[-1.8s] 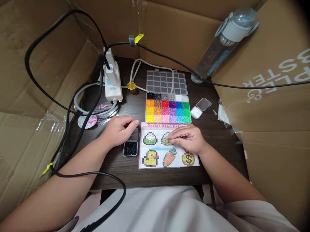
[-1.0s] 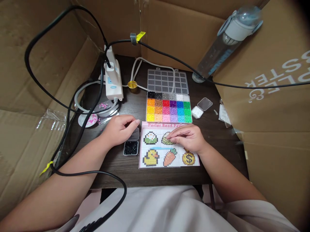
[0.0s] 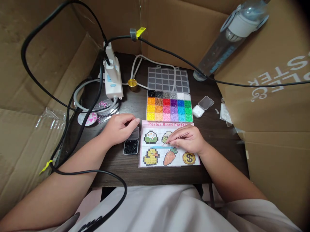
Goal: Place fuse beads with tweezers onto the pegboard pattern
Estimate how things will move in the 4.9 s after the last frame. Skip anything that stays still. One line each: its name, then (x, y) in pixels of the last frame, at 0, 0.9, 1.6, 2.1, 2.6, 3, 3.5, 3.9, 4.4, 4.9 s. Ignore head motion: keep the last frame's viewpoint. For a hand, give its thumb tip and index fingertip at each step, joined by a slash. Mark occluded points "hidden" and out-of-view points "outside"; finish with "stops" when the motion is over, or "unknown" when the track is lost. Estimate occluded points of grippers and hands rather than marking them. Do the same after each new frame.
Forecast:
pink tweezers: (177, 137) (177, 138) (203, 111) (200, 116) (183, 125) (182, 123) (221, 106) (222, 107) (219, 108) (217, 108)
left hand: (139, 121)/(130, 130) (140, 121)/(130, 130) (140, 120)/(134, 128) (139, 120)/(133, 128) (139, 120)/(134, 128) (139, 120)/(133, 128) (138, 119)/(132, 129) (135, 118)/(130, 127) (134, 117)/(129, 127) (133, 116)/(131, 125)
right hand: (169, 144)/(167, 143) (169, 143)/(167, 143) (206, 110)/(205, 111) (199, 115)/(196, 116) (178, 126)/(175, 126) (177, 127)/(174, 126) (222, 102)/(218, 103) (220, 103)/(220, 105) (214, 104)/(215, 105) (211, 106)/(212, 103)

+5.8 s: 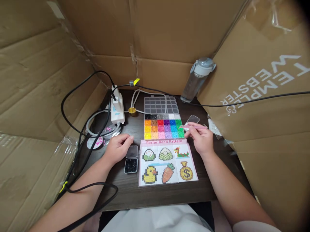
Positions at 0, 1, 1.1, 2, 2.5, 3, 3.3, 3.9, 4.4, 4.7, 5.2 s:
pink tweezers: (192, 128) (165, 121) (165, 122) (164, 122) (168, 122) (183, 130) (177, 149) (171, 155) (171, 155) (173, 153) (198, 133)
right hand: (190, 126)/(187, 133) (163, 120)/(159, 120) (161, 121)/(158, 121) (161, 122)/(157, 122) (163, 120)/(160, 120) (176, 129)/(173, 130) (171, 150)/(167, 153) (168, 158)/(164, 159) (168, 158)/(164, 160) (169, 156)/(165, 157) (194, 133)/(193, 132)

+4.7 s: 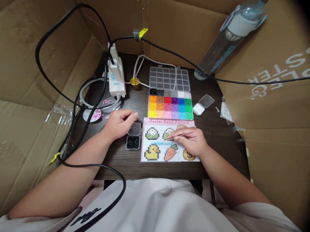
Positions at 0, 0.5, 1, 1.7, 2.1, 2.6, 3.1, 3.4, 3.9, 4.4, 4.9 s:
pink tweezers: (179, 135) (214, 115) (190, 102) (172, 106) (172, 100) (172, 101) (172, 101) (172, 101) (174, 101) (183, 136) (177, 139)
right hand: (174, 137)/(170, 138) (210, 114)/(208, 113) (182, 103)/(177, 107) (167, 105)/(164, 106) (168, 99)/(165, 99) (168, 100)/(166, 100) (168, 100)/(165, 100) (168, 100)/(165, 100) (170, 99)/(167, 100) (177, 135)/(172, 136) (174, 140)/(170, 141)

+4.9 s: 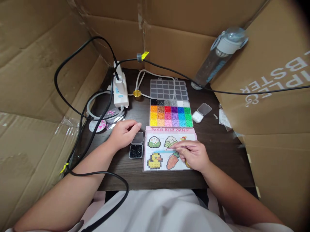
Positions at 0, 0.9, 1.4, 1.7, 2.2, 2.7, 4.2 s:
pink tweezers: (179, 147) (179, 147) (180, 147) (190, 134) (173, 111) stops
right hand: (177, 148)/(173, 149) (176, 149)/(172, 150) (176, 148)/(173, 149) (181, 132)/(177, 133) (169, 108)/(167, 109) stops

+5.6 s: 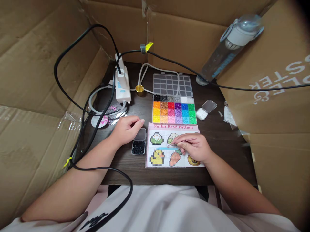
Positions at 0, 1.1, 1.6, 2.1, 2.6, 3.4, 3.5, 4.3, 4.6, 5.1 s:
pink tweezers: (181, 142) (221, 123) (217, 119) (180, 104) (176, 106) (175, 104) (176, 104) (172, 105) (172, 106) (192, 110)
right hand: (177, 143)/(173, 145) (215, 124)/(213, 122) (211, 117)/(208, 116) (175, 102)/(171, 102) (172, 104)/(169, 105) (171, 104)/(168, 104) (172, 103)/(169, 103) (166, 105)/(163, 106) (167, 105)/(163, 106) (186, 108)/(180, 112)

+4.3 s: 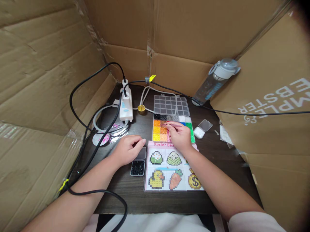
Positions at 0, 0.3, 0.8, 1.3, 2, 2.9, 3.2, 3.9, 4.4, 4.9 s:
pink tweezers: (172, 125) (172, 125) (191, 131) (187, 163) (181, 164) (220, 145) (197, 128) (176, 125) (173, 125) (173, 125)
right hand: (167, 124)/(164, 125) (168, 124)/(164, 125) (186, 129)/(181, 132) (182, 161)/(178, 163) (179, 164)/(175, 164) (216, 143)/(213, 143) (189, 124)/(185, 126) (171, 123)/(168, 124) stops

